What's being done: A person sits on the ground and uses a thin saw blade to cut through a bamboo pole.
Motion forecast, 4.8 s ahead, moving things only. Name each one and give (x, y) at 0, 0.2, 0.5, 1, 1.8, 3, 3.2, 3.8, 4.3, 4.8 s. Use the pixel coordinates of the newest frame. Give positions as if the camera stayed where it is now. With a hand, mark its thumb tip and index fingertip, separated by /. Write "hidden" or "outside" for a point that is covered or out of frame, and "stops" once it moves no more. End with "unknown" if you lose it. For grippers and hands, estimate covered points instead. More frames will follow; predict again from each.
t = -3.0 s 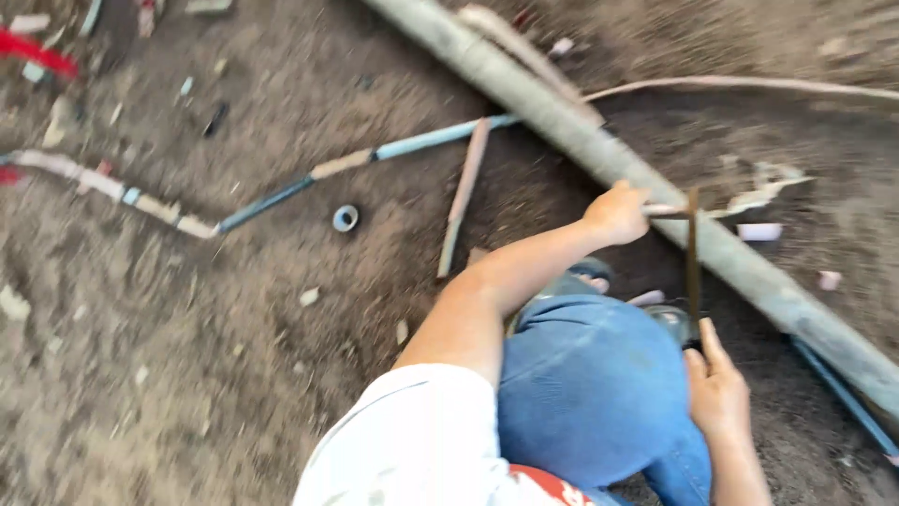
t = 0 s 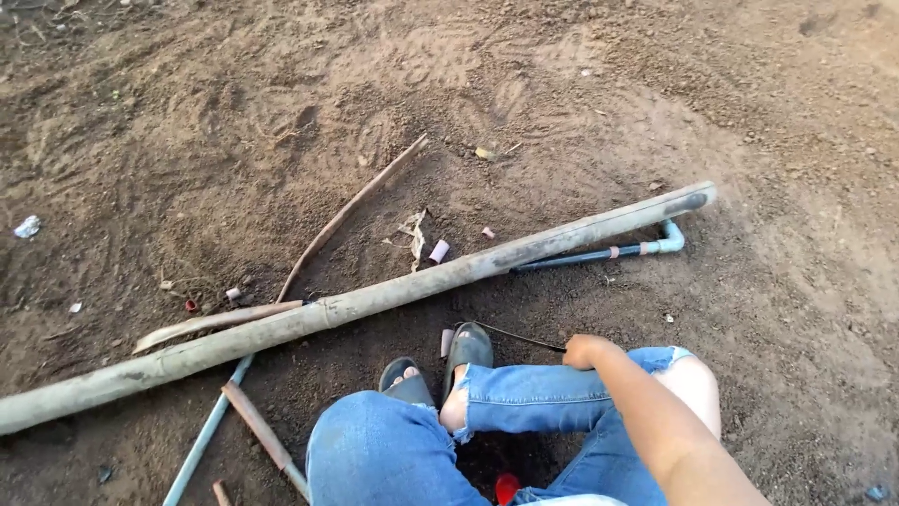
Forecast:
thin saw blade with black grip: (523, 337) (515, 330) (528, 331) (528, 329) (525, 337) (549, 279) (543, 287) (545, 319) (522, 337) (499, 317)
short pinkish pipe piece with red tip: hidden outside (231, 491) outside outside outside outside outside (293, 450) (350, 379)
small blue-grey ring: outside outside outside outside outside outside outside outside (288, 469) (351, 402)
right hand: (564, 353)/(573, 361) (564, 350)/(572, 350) (561, 348)/(570, 347) (574, 354)/(581, 355) (578, 356)/(584, 357) (601, 323)/(595, 323) (596, 328)/(592, 329) (586, 348)/(595, 352) (571, 367)/(582, 373) (554, 352)/(558, 351)

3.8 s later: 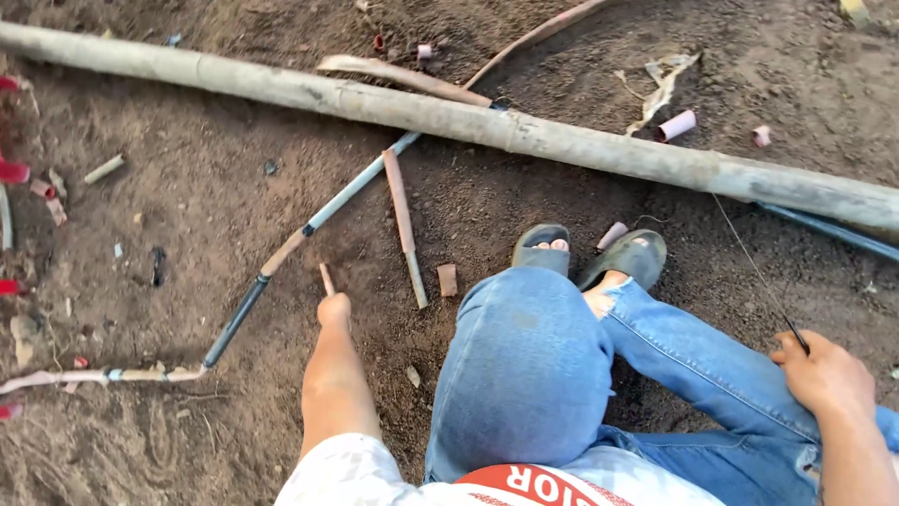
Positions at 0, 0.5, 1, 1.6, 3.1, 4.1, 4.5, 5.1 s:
thin saw blade with black grip: (760, 274) (720, 278) (723, 246) (842, 267) outside (887, 183) (826, 188) (857, 173)
short pinkish pipe piece with red tip: (327, 282) (423, 231) (498, 199) outside outside outside outside outside
small blue-grey ring: (364, 257) (413, 242) (487, 219) (600, 274) hidden hidden hidden hidden
left hand: (337, 309)/(317, 268) (417, 255)/(415, 236) (488, 229)/(482, 213) (857, 172)/(837, 160) (880, 210)/(806, 182) (811, 188)/(805, 168) (835, 172)/(788, 160) (849, 163)/(785, 156)
right hand: (788, 338)/(789, 345) (758, 349)/(759, 358) (763, 328)/(761, 325) (769, 343)/(727, 336) (819, 374)/(752, 328) (797, 390)/(781, 318) (793, 389)/(800, 314) (801, 389)/(805, 316)

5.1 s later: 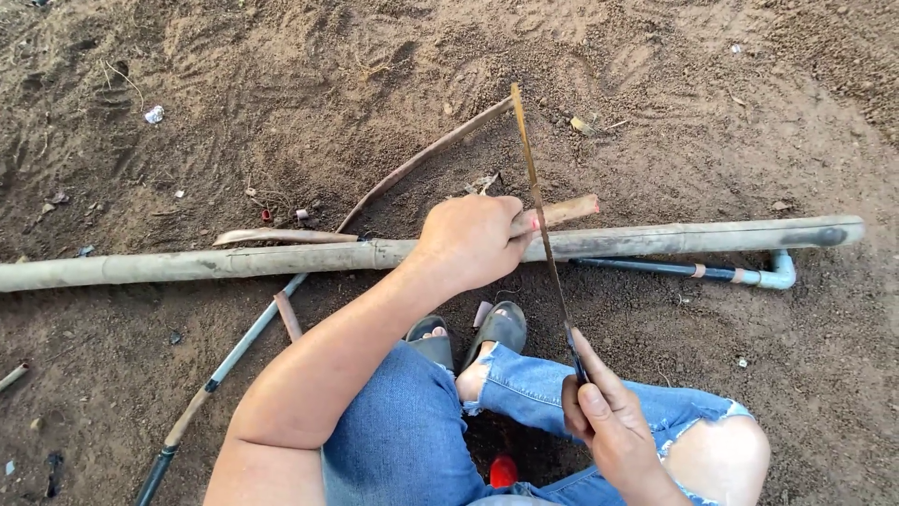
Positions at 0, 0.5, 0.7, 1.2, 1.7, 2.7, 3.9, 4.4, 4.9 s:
thin saw blade with black grip: (546, 236) (540, 239) (535, 245) (538, 242) (532, 238) (547, 214) (521, 225) (529, 226) (548, 246)
short pinkish pipe piece with red tip: (552, 216) (547, 212) (543, 210) (543, 205) (546, 225) (564, 248) (533, 205) (535, 203) (548, 219)
left hand: (525, 232)/(498, 237) (515, 234)/(496, 227) (512, 230)/(493, 223) (510, 229)/(493, 224) (506, 242)/(494, 240) (502, 264)/(493, 258) (495, 237)/(490, 242) (507, 221)/(489, 229) (509, 251)/(499, 250)
right hand: (582, 387)/(571, 335) (577, 386)/(565, 335) (578, 390)/(563, 340) (581, 379)/(565, 331) (573, 368)/(557, 323) (537, 421)/(522, 372) (569, 359)/(553, 314) (568, 367)/(554, 325) (590, 370)/(570, 329)

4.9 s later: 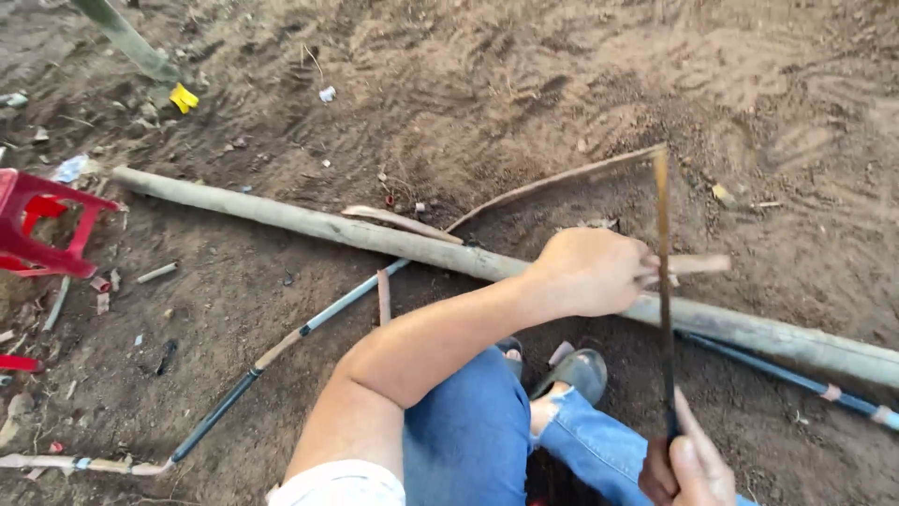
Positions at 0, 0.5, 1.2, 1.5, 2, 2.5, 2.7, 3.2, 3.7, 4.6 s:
thin saw blade with black grip: (666, 292) (674, 255) (661, 248) (669, 244) (667, 256) (664, 252) (674, 250) (675, 257) (701, 250) (792, 247)
short pinkish pipe piece with red tip: (683, 266) (689, 292) (673, 303) (678, 303) (674, 315) (676, 311) (684, 317) (694, 275) (719, 271) (702, 220)
left hand: (630, 286)/(616, 282) (627, 297)/(617, 290) (630, 305)/(625, 296) (635, 306)/(613, 295) (620, 308)/(619, 311) (629, 314)/(620, 303) (632, 319)/(632, 314) (649, 288)/(632, 286) (683, 312)/(721, 278) (674, 228)/(703, 257)
right hand: (683, 435)/(666, 384) (670, 405)/(662, 358) (660, 393)/(646, 345) (664, 392)/(651, 344) (660, 398)/(647, 350) (664, 396)/(651, 348) (666, 393)/(656, 346) (669, 402)/(662, 354) (676, 418)/(687, 357) (702, 423)/(709, 365)

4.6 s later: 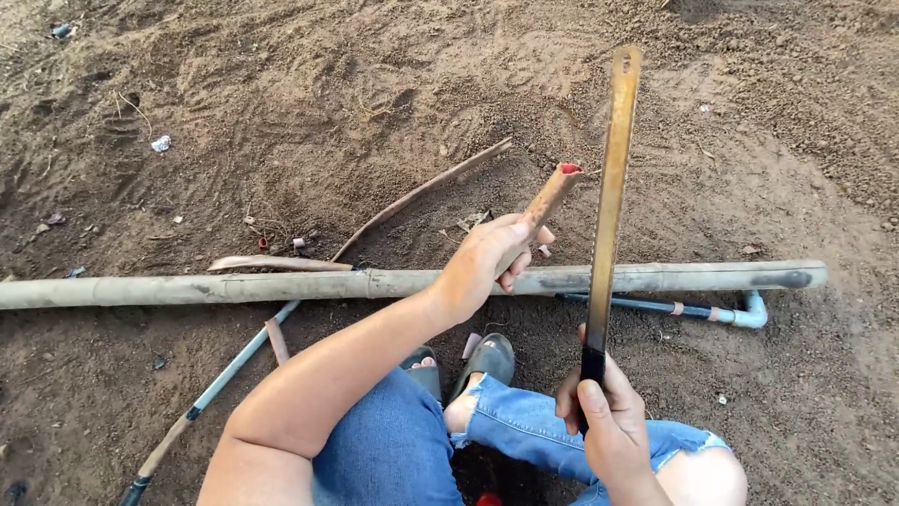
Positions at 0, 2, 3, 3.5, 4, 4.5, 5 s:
thin saw blade with black grip: (608, 218) (83, 283) (615, 215) (615, 221) (584, 245) (586, 231) (542, 243)
short pinkish pipe piece with red tip: (538, 211) (548, 229) (538, 227) (555, 249) (580, 248) (586, 244) (550, 258)
left hand: (519, 222)/(548, 241) (532, 232)/(551, 260) (528, 256)/(532, 260) (538, 273)/(523, 274) (556, 276)/(546, 272) (558, 272)/(545, 270) (535, 285)/(511, 286)
right hand: (586, 380)/(582, 330) (329, 482)/(235, 375) (611, 370)/(609, 320) (607, 381)/(631, 319) (603, 394)/(619, 330) (601, 389)/(622, 328) (558, 387)/(564, 333)

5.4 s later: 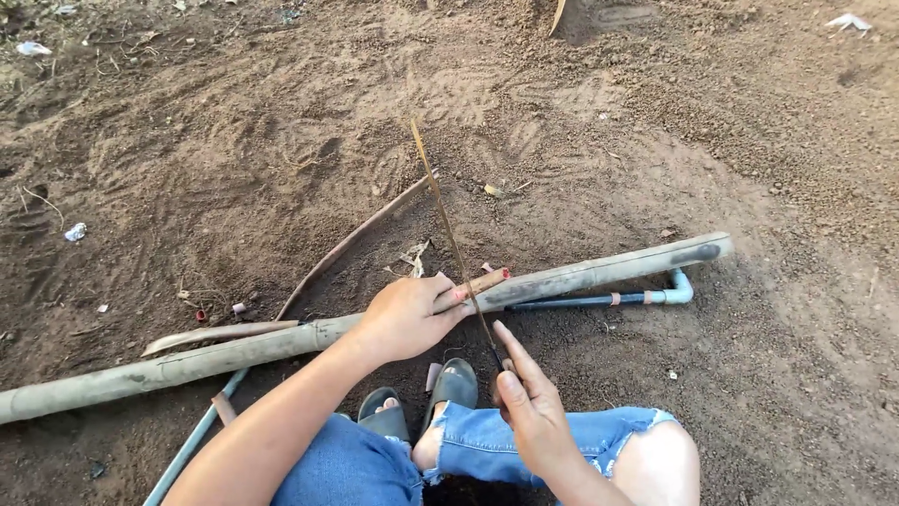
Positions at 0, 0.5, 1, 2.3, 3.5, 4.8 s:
thin saw blade with black grip: (457, 250) (469, 251) (464, 247) (445, 269) (457, 256) (456, 255)
short pinkish pipe piece with red tip: (471, 288) (471, 287) (469, 290) (457, 265) (486, 299) (481, 287)
left hand: (462, 311)/(440, 312) (459, 311)/(439, 313) (458, 313)/(439, 313) (432, 285)/(420, 286) (454, 317)/(447, 311) (447, 307)/(439, 303)
right hand: (502, 377)/(499, 330) (507, 376)/(498, 331) (506, 373)/(494, 331) (502, 388)/(486, 350) (505, 367)/(491, 334) (501, 372)/(486, 339)

